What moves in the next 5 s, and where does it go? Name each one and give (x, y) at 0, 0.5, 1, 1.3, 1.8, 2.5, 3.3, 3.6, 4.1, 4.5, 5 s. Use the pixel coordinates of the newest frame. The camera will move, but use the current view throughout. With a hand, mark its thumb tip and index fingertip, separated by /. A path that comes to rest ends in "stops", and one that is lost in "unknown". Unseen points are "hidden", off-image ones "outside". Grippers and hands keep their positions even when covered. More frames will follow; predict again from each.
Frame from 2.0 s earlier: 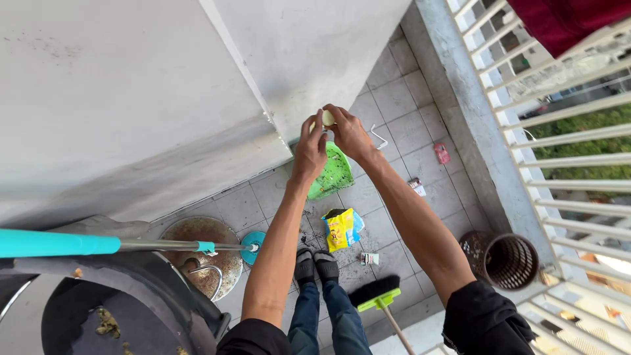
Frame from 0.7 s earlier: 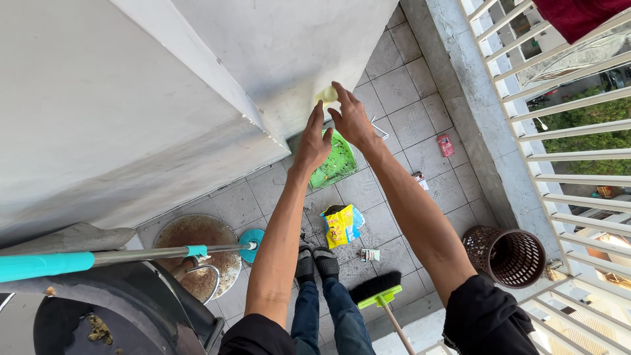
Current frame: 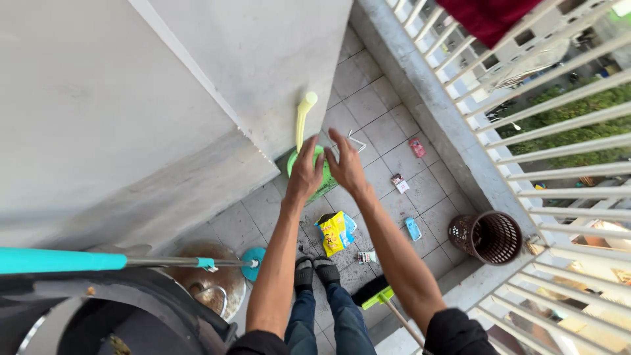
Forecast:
broom with green head and beige handle: (378, 295) (378, 295) (378, 295) (378, 295) (378, 295) (378, 295) outside outside outside outside outside
left hand: (322, 154)/(315, 134) (345, 239)/(344, 214) (415, 348)/(420, 315) outside outside outside outside outside outside outside outside
right hand: (325, 150)/(331, 128) (361, 242)/(381, 216) outside/(496, 350) outside outside outside outside outside outside outside outside

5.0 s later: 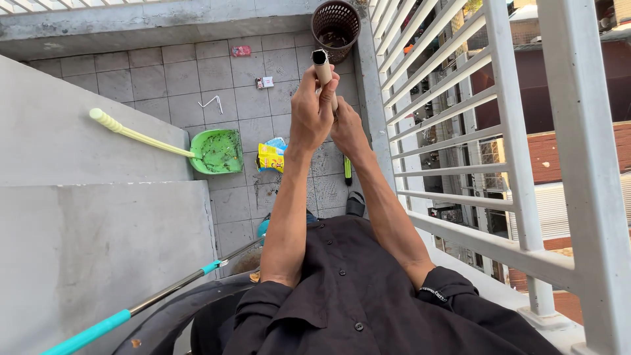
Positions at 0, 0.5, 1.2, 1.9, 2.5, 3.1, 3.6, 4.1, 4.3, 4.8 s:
broom with green head and beige handle: (347, 166) (314, 166) (278, 169) (264, 164) (258, 59) (269, 49) (289, 155) (255, 151) (237, 151) (208, 156)
left hand: (333, 79)/(331, 68) (286, 74)/(277, 50) (262, 82)/(251, 56) (263, 76)/(252, 48) (246, 68)/(234, 41) (262, 58)/(248, 31) (255, 69)/(242, 47) (211, 65)/(194, 38) (189, 66)/(170, 40) (162, 65)/(135, 38)
right hand: (330, 112)/(330, 105) (304, 115)/(303, 107) (276, 124)/(279, 112) (268, 122)/(274, 114) (256, 116)/(263, 115) (270, 110)/(275, 105) (272, 116)/(276, 106) (241, 116)/(245, 104) (228, 117)/(234, 107) (210, 114)/(214, 104)

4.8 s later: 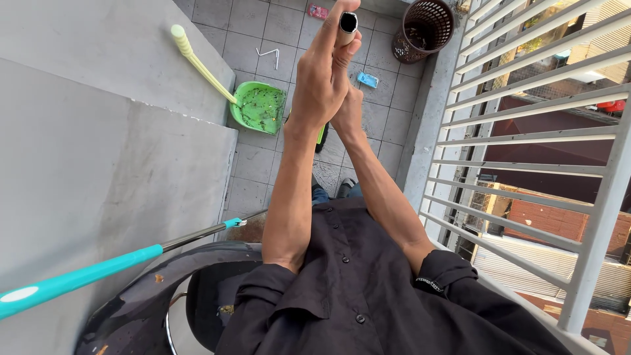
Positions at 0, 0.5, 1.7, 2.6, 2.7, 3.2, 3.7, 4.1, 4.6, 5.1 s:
broom with green head and beige handle: (322, 136) (318, 130) (362, 123) (322, 105) (315, 103) (291, 107) (276, 108) (268, 107) stops
left hand: (356, 39)/(350, 0) (347, 26)/outside (368, 1)/outside outside outside outside outside outside outside outside
right hand: (323, 86)/(330, 77) (317, 82)/(324, 79) (340, 69)/(344, 56) (309, 63)/(314, 50) (302, 64)/(309, 48) (288, 69)/(295, 55) (272, 68)/(278, 59) (267, 67)/(271, 54) (271, 63)/(280, 48) (268, 67)/(274, 47)

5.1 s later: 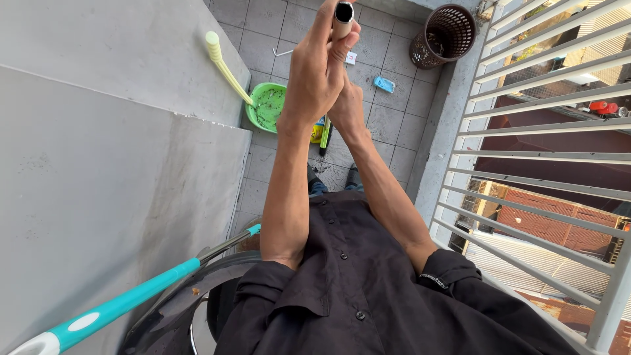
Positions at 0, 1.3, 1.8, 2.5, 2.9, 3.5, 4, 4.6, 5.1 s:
broom with green head and beige handle: (325, 136) (260, 115) (326, 17) (303, 145) (331, 129) (333, 111) (325, 116) (317, 134) (317, 139)
left hand: (355, 34)/outside (327, 27)/outside (328, 30)/outside (334, 30)/outside (342, 20)/(332, 5) (327, 7)/outside outside (320, 5)/outside (330, 6)/outside
right hand: (318, 88)/(327, 67) (298, 84)/(306, 75) (290, 82)/(301, 64) (301, 81)/(308, 66) (315, 80)/(318, 65) (309, 72)/(310, 59) (303, 74)/(303, 61) (297, 80)/(299, 61) (308, 83)/(307, 70)

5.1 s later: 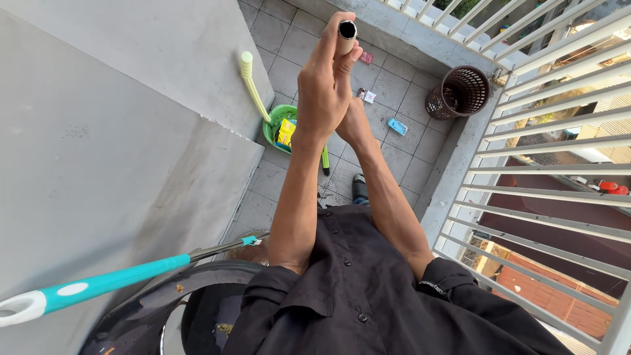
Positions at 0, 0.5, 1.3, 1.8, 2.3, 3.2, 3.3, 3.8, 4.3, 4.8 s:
broom with green head and beige handle: (325, 159) (331, 150) (300, 142) (338, 36) (328, 33) (359, 43) (368, 47) (350, 168) (394, 189) (422, 207)
left hand: (356, 46)/(350, 18) (352, 57)/(348, 26) (332, 46)/(326, 8) (332, 41)/(326, 1) (323, 38)/(312, 2) (357, 62)/(351, 22) (365, 67)/(364, 31) (404, 89)/(408, 61) (419, 109)/(414, 87) (436, 133)/(424, 115)
right hand: (326, 110)/(328, 98) (328, 105)/(333, 90) (310, 102)/(316, 98) (303, 95)/(313, 86) (296, 92)/(307, 88) (318, 102)/(325, 101) (324, 103)/(331, 103) (361, 110)/(370, 94) (382, 130)/(378, 114) (396, 147)/(394, 132)

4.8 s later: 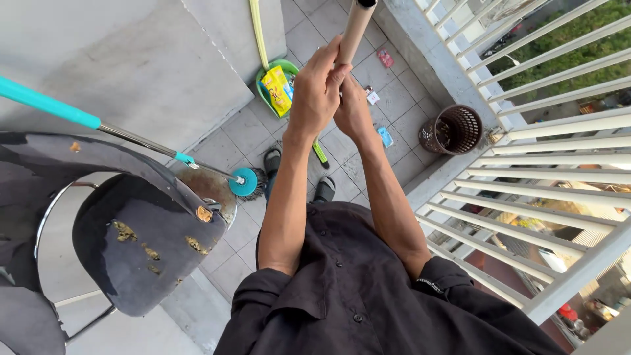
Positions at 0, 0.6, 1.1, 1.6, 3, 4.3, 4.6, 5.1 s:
broom with green head and beige handle: (319, 151) (305, 145) (244, 145) (192, 142) (162, 113) (247, 141) stops
left hand: (349, 65)/(343, 36) (307, 62)/(293, 30) (217, 65)/(200, 40) (140, 67)/(120, 50) (83, 27)/(57, 9) (154, 35)/(148, 26) (188, 21)/(178, 9) outside
right hand: (326, 87)/(329, 70) (307, 89)/(295, 66) (238, 87)/(223, 69) (175, 88)/(162, 78) (123, 52)/(101, 35) (192, 33)/(184, 1) (231, 15)/outside outside

